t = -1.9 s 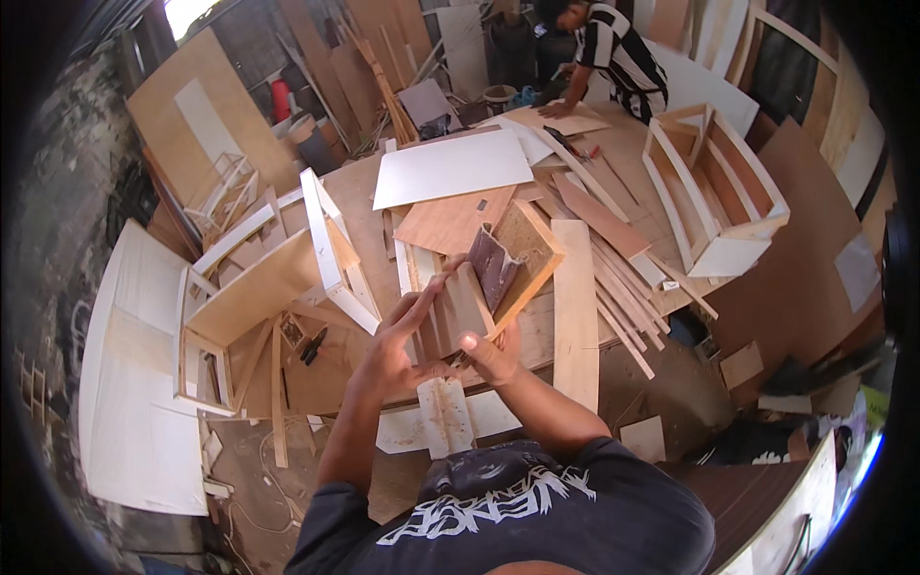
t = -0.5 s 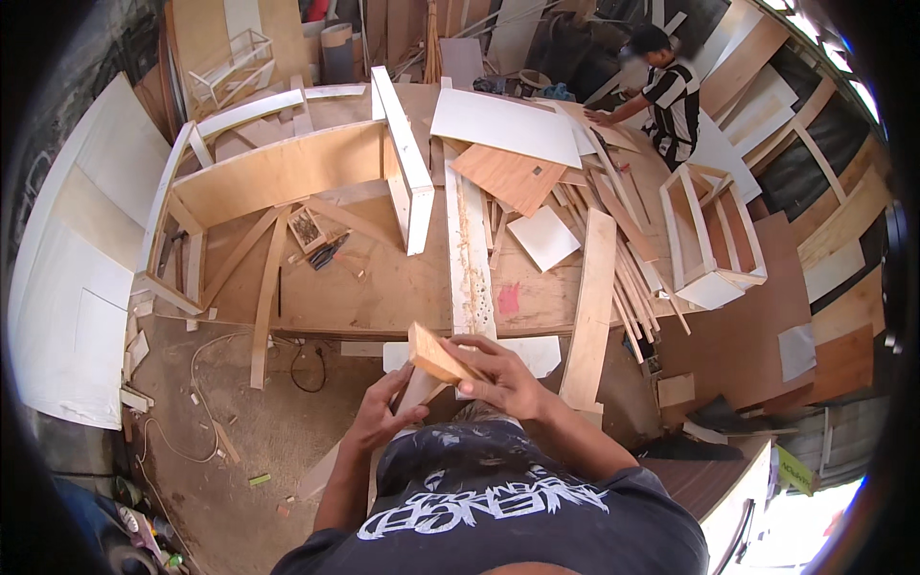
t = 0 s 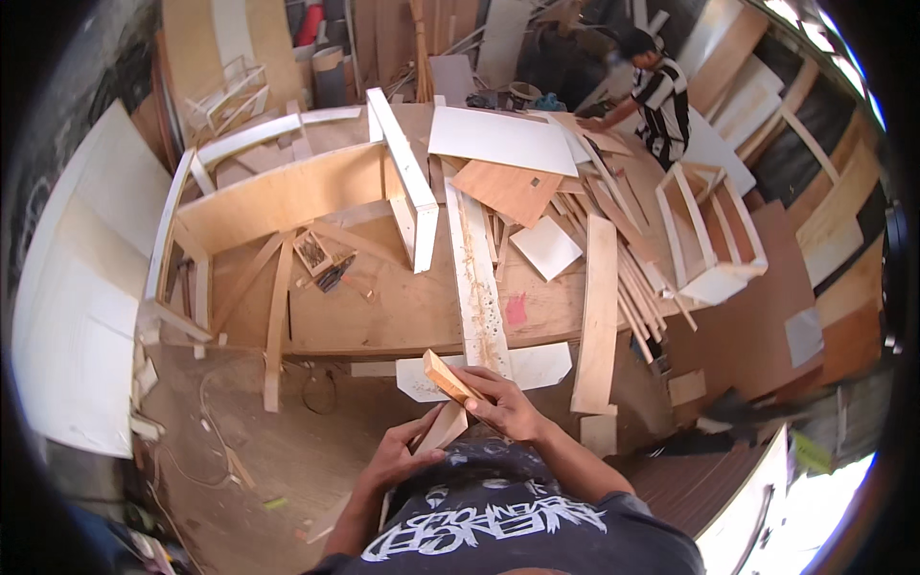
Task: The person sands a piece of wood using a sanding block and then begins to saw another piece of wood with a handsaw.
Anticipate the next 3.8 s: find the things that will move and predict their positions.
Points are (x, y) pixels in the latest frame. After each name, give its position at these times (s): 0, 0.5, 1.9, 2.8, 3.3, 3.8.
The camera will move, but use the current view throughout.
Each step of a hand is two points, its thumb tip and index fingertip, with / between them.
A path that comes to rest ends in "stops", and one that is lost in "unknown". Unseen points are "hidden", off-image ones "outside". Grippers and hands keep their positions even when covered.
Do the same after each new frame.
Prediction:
wooden sanding block: (450, 379) (449, 419) (506, 385) (485, 324) (509, 322) (515, 318)
long brown plywood strip: (438, 431) (425, 449) (471, 418) (453, 358) (468, 351) (488, 363)
left hand: (448, 455)/(438, 408) (436, 459)/(424, 420) (481, 431)/(470, 395) (462, 369)/(453, 343) (483, 362)/(468, 332) (503, 374)/(473, 342)
right hand: (470, 403)/(453, 370) (461, 450)/(451, 400) (517, 416)/(509, 372) (496, 360)/(486, 311) (527, 356)/(511, 303) (535, 352)/(515, 305)

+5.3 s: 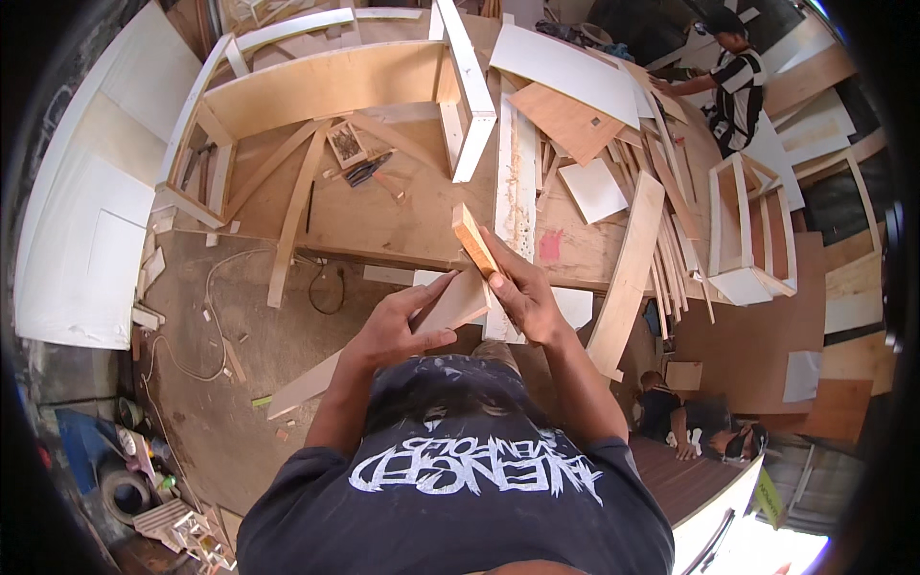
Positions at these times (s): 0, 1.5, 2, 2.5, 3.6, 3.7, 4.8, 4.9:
wooden sanding block: (476, 244) (457, 259) (490, 299) (553, 290) (598, 251) (594, 250) (591, 237) (591, 237)
long brown plywood strip: (438, 312) (432, 349) (436, 334) (481, 333) (574, 272) (575, 269) (637, 214) (630, 237)
left hand: (452, 337)/(445, 271) (429, 378)/(438, 305) (445, 362)/(453, 296) (478, 369)/(492, 301) (577, 301)/(564, 249) (580, 298)/(567, 246) (661, 241)/(649, 186) (650, 254)/(645, 196)
right hand: (491, 285)/(486, 239) (474, 299)/(473, 253) (495, 344)/(494, 283) (539, 332)/(543, 280) (575, 272)/(591, 251) (574, 271)/(591, 250) (563, 269)/(552, 274) (577, 269)/(565, 271)

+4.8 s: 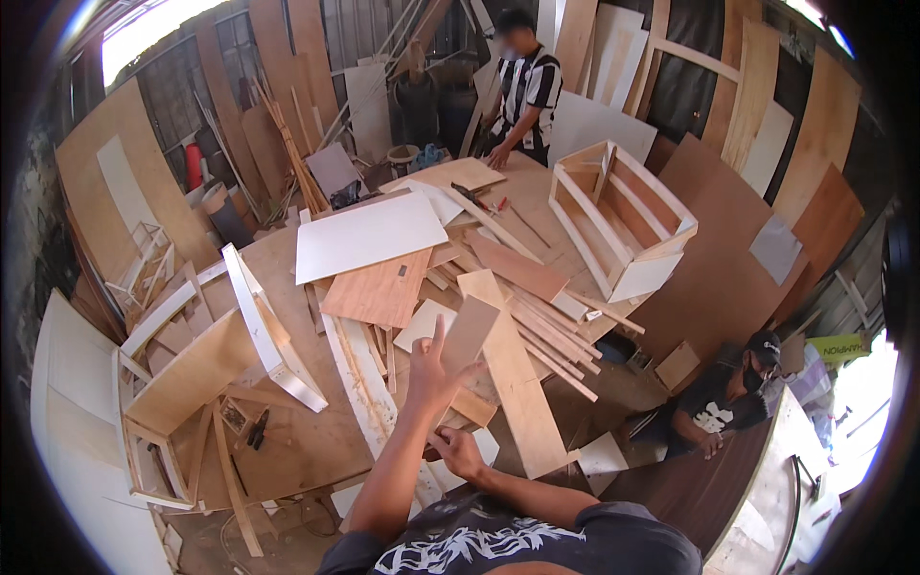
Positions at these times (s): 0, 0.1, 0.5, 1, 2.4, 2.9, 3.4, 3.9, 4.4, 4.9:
long brown plywood strip: (463, 342) (471, 366) (478, 430) (471, 405) (466, 392) stops
left hand: (481, 363)/(441, 322) (471, 390)/(432, 343) (383, 510)/(345, 478) (391, 484)/(346, 467) (493, 456)/(494, 455) (494, 441)/(498, 440) (509, 452)/(504, 445) (505, 410)/(501, 404) (495, 327)/(486, 324) (479, 337)/(469, 339)
right hand: (428, 437)/(427, 442) (446, 425)/(443, 429) (513, 420)/(500, 423) (501, 397)/(490, 401) (527, 420)/(527, 415) (541, 429)/(544, 421) (536, 431)/(543, 417) (548, 388)/(545, 392) (521, 279)/(516, 284) (442, 282)/(441, 288)

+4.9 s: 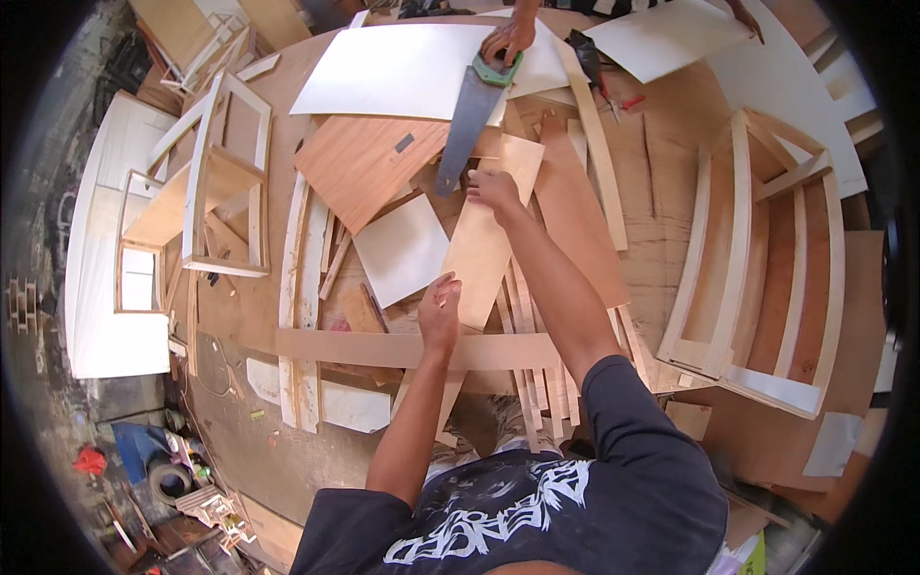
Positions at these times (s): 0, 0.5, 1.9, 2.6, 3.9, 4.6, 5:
green-handled handsaw: (471, 115) (479, 121) (195, 415) (221, 383) (190, 426) (185, 387) (187, 373)
narrow pale plywood strip: (191, 328) (191, 328) (191, 328) (191, 328) (223, 310) (204, 309) (204, 309)
left hand: (457, 286)/(451, 276) (432, 327)/(432, 314) (221, 448)/(217, 441) (191, 367)/(194, 350) (234, 370)/(238, 370) (187, 333)/(193, 325) (189, 316)/(191, 308)
right hand: (470, 172)/(470, 176) (462, 171)/(458, 172) (253, 423)/(233, 397) (252, 391)/(254, 390) (194, 431)/(197, 431) (193, 392)/(198, 393) (195, 386)/(201, 388)

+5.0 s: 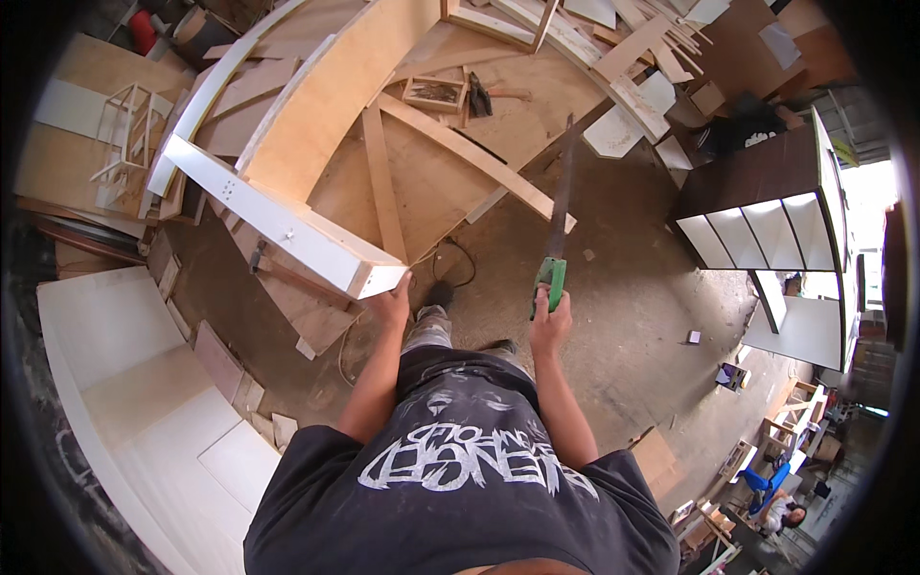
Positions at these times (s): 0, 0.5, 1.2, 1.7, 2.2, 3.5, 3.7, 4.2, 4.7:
green-handled handsaw: (558, 230) (583, 243) (563, 279) (530, 227) (531, 221) (529, 219) (534, 212) (526, 225) (539, 208)
left hand: (409, 274)/(394, 271) (422, 282)/(410, 281) (489, 189)/(500, 167) (499, 192)/(512, 169) stops
right hand: (544, 290)/(546, 291) (557, 308)/(559, 305) (525, 347)/(528, 345) (496, 280)/(494, 284) (494, 269)/(491, 272) (491, 268)/(486, 272) (501, 261)/(493, 265) (485, 272)/(479, 278) (502, 257)/(495, 261)

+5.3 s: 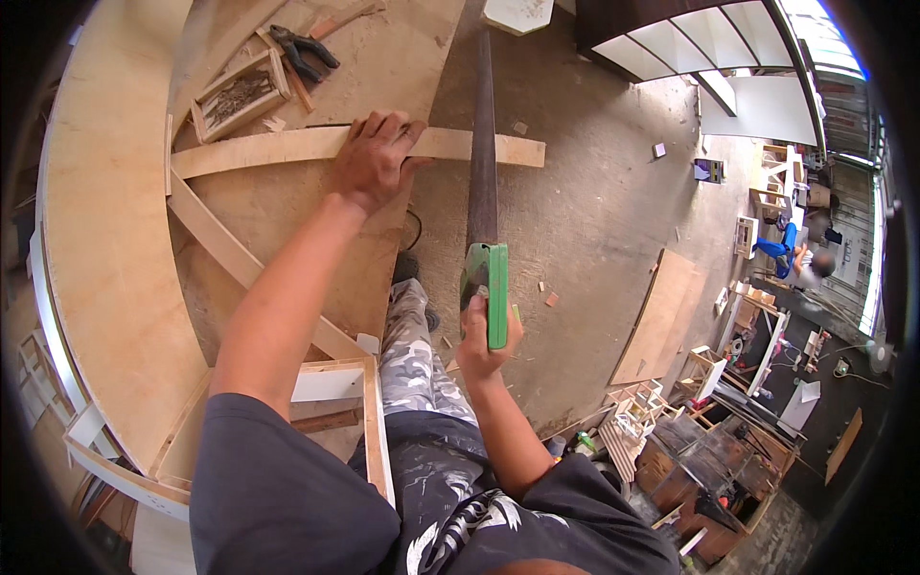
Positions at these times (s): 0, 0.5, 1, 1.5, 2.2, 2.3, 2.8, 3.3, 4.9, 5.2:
green-handled handsaw: (483, 198) (485, 184) (486, 189) (483, 196) (484, 187) (491, 168) (486, 177) (486, 181) (478, 185) (476, 213)
right hand: (477, 294)/(473, 300) (485, 287)/(483, 299) (487, 294)/(482, 299) (480, 296)/(474, 305) (483, 286)/(480, 298) (495, 267)/(491, 279) (490, 280)/(484, 291) (484, 280)/(482, 292) (472, 290)/(471, 299) (470, 318)/(471, 327)

